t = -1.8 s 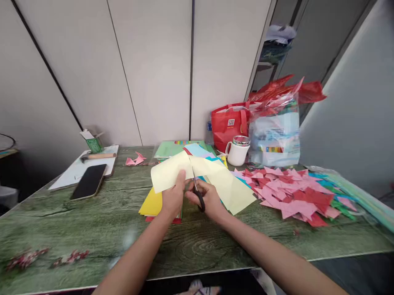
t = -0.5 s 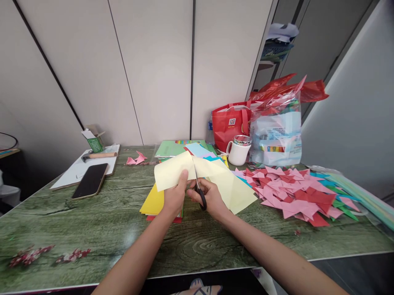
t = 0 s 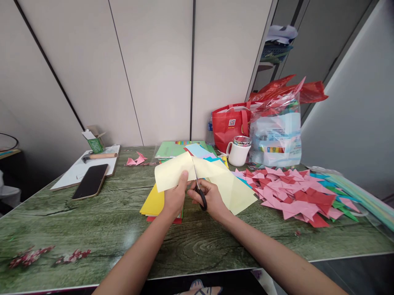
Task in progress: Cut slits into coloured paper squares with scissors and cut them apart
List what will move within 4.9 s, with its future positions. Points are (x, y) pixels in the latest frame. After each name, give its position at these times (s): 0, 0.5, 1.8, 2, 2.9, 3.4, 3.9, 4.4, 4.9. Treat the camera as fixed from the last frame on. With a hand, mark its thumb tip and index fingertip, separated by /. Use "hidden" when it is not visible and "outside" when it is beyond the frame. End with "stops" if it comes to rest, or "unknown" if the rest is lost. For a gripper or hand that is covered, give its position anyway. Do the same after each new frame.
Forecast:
black-handled scissors: (199, 189) (199, 189) (210, 168) (205, 170) (229, 158) (200, 179) (205, 171) (222, 161) (227, 160)
pale yellow paper piece: (174, 172) (175, 173) (201, 184) (200, 185) (224, 176) (234, 193) stops
pale yellow paper piece: (211, 168) (232, 194) (232, 194) (232, 194) (232, 194) hidden hidden hidden hidden
bright yellow paper sheet: (154, 202) (154, 202) (154, 202) (154, 202) (167, 186) (169, 190) (176, 169) (183, 162) (185, 159)
left hand: (186, 172)/(183, 165) (189, 172)/(187, 166) (183, 196)/(166, 175) (181, 195)/(165, 176) (175, 190)/(164, 170) (170, 189)/(161, 164) (171, 170)/(176, 162) (165, 165)/(168, 161) (169, 171)/(173, 166)
right hand: (188, 194)/(193, 191) (188, 193)/(194, 193) (209, 174)/(204, 169) (208, 178)/(201, 171) (228, 162)/(229, 159) (189, 178)/(191, 176) (202, 166)/(196, 169) (211, 164)/(216, 158) (218, 160)/(222, 153)

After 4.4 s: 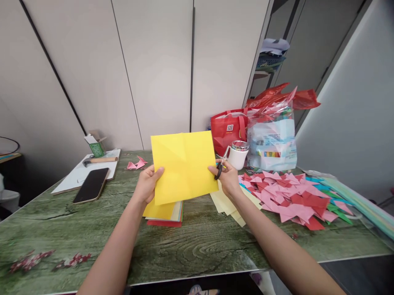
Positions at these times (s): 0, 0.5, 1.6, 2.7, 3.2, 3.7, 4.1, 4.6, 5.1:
black-handled scissors: (221, 166) (226, 164) (228, 165) (194, 196) stops
bright yellow paper sheet: (184, 166) (186, 163) (190, 159) (178, 142) (180, 146) stops
left hand: (166, 169)/(169, 165) (170, 174)/(173, 170) (177, 178)/(180, 179) (170, 169)/(171, 173) (168, 173)/(170, 177) stops
right hand: (210, 168)/(215, 163) (216, 164)/(221, 158) (218, 165)/(223, 160) (185, 200)/(183, 192) (186, 206)/(184, 197) stops

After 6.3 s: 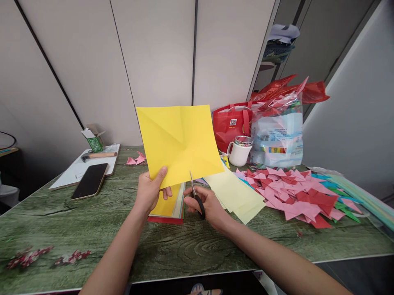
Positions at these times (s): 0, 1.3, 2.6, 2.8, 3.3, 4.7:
bright yellow paper sheet: (180, 145) (184, 147) (185, 149) (185, 149) (185, 149) (190, 149)
left hand: (169, 169)/(170, 177) (173, 171)/(173, 179) (173, 171)/(174, 177) (173, 171)/(173, 179) (173, 171)/(174, 178) (176, 174)/(177, 185)
right hand: (186, 200)/(186, 197) (186, 198)/(186, 193) (187, 197)/(187, 194) (187, 196)/(187, 194) (187, 196)/(187, 195) (189, 194)/(192, 192)

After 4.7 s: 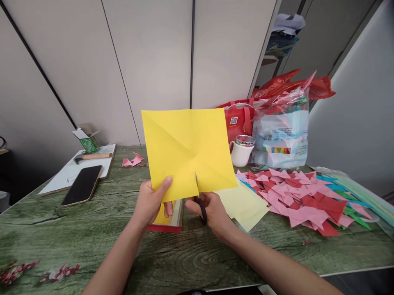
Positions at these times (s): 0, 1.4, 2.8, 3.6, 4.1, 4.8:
right hand: (187, 204)/(191, 200) (186, 203)/(186, 198) (186, 201)/(192, 204) (190, 201)/(188, 188) (192, 201)/(196, 199) (195, 201)/(199, 203)

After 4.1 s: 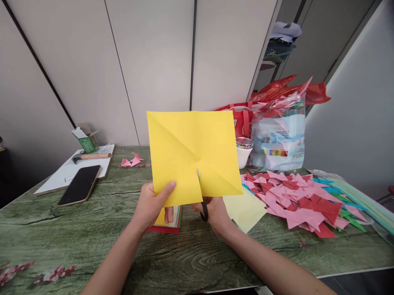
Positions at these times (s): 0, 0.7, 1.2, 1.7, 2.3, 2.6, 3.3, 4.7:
black-handled scissors: (203, 199) (203, 197) (199, 202) (194, 205) (210, 199) (201, 198) (200, 201) (202, 203)
bright yellow paper sheet: (195, 157) (195, 156) (181, 161) (172, 164) (161, 157) (164, 161) (180, 170) (176, 175)
left hand: (175, 185)/(176, 197) (175, 185)/(177, 197) (159, 176)/(162, 169) (154, 172)/(156, 167) (148, 168)/(148, 165) (150, 170)/(150, 168) (165, 177)/(165, 175) (166, 180)/(165, 173)
right hand: (191, 202)/(195, 199) (194, 202)/(198, 203) (188, 208)/(194, 205) (184, 213)/(181, 197) (213, 215)/(195, 193) (197, 211)/(187, 187) (188, 214)/(182, 195) (189, 212)/(184, 193)

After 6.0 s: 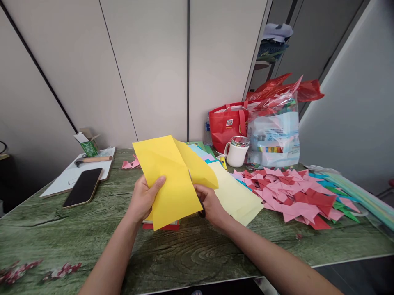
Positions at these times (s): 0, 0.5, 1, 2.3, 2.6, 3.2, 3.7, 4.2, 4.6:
left hand: (166, 178)/(165, 172) (166, 179)/(165, 172) (166, 179)/(165, 173) (169, 181)/(168, 175) (169, 180)/(168, 175) (169, 181)/(169, 175) (171, 183)/(172, 177) stops

